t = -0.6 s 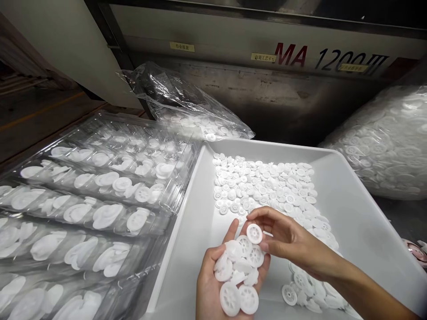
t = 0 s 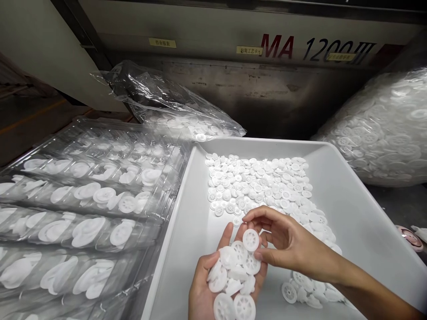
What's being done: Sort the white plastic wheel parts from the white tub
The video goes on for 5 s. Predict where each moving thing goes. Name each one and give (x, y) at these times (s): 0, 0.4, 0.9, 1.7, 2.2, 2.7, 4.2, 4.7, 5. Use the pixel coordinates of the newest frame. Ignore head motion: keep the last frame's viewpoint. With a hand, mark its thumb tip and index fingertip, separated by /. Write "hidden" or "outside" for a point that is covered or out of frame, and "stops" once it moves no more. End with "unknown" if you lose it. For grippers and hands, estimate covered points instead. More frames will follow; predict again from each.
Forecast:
left hand: (221, 251)/(221, 229) (219, 246)/(226, 225) (219, 247)/(225, 224) (229, 254)/(236, 228) (222, 250)/(231, 225) (220, 253)/(227, 225) (214, 238)/(231, 210) (211, 255)/(222, 233) (203, 250)/(219, 231)
right hand: (257, 257)/(247, 224) (260, 252)/(248, 219) (259, 254)/(246, 221) (250, 259)/(240, 227) (249, 249)/(255, 252) (254, 226)/(259, 238) (259, 279)/(241, 242) (258, 275)/(248, 246) (258, 274)/(247, 245)

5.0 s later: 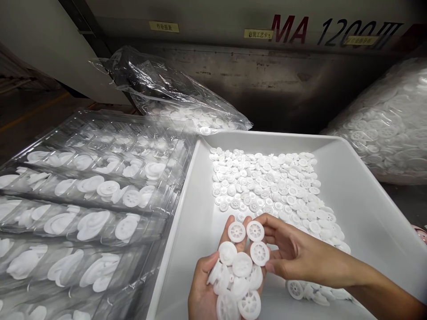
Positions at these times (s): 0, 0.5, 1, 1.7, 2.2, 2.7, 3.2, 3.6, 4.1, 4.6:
handful of white plastic wheels: (238, 275) (240, 274) (244, 287) (247, 286) (244, 282) (246, 282) stops
few white plastic wheels: hidden hidden (272, 267) (292, 212) (291, 223) (289, 235) (287, 232) stops
left hand: (209, 246)/(226, 226) (218, 250)/(231, 226) (232, 248)/(248, 233) (236, 245)/(254, 224) (238, 245)/(241, 223) (237, 247)/(243, 224) (237, 249)/(241, 226) (237, 248)/(238, 227) stops
right hand: (267, 271)/(256, 242) (266, 273)/(252, 239) (281, 280)/(239, 245) (287, 201)/(278, 213) (254, 283)/(253, 275) (262, 234)/(267, 247) (264, 223)/(274, 243) (262, 234)/(267, 245) (261, 233)/(264, 244) (263, 231)/(267, 240)

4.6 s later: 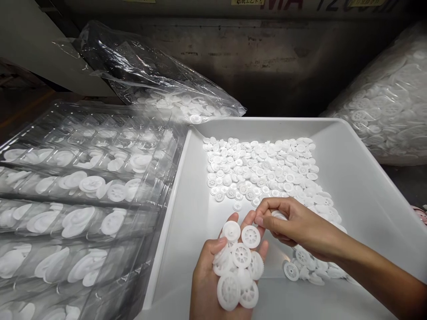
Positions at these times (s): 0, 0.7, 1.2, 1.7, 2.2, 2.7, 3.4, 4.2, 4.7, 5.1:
handful of white plastic wheels: (238, 267) (237, 269) (236, 265) (235, 261) (235, 265) (235, 269) (238, 270) (240, 267) (240, 272) (240, 276)
few white plastic wheels: (279, 216) (283, 235) hidden hidden hidden hidden hidden hidden hidden hidden
white plastic wheel: hidden hidden hidden (253, 259) (255, 254) (251, 236) (257, 238) (261, 233) (382, 116) hidden
right hand: (256, 220)/(260, 229) (260, 246)/(247, 234) outside (316, 239)/(303, 221) (272, 270)/(254, 266) (262, 248)/(257, 236) (257, 255)/(256, 233) (262, 245)/(255, 227) (388, 125)/(393, 105) outside

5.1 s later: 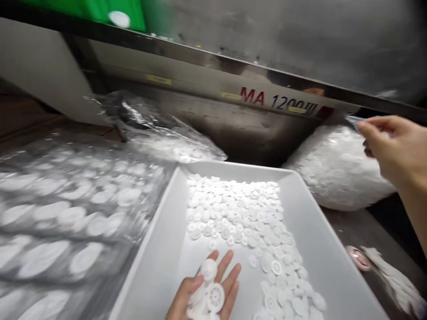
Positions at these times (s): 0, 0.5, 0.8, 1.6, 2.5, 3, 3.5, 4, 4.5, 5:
few white plastic wheels: hidden hidden (224, 270) hidden (260, 258) (258, 272) (263, 258) (260, 268) (256, 278) (257, 270)
right hand: (356, 131)/(338, 137) (221, 288)/(207, 289) (229, 287)/(214, 277) (231, 293)/(219, 280) (239, 252)/(238, 262) (232, 294)/(226, 264) (256, 236)/(258, 256) (222, 297)/(215, 292) (232, 289)/(223, 275) (231, 287)/(224, 266)

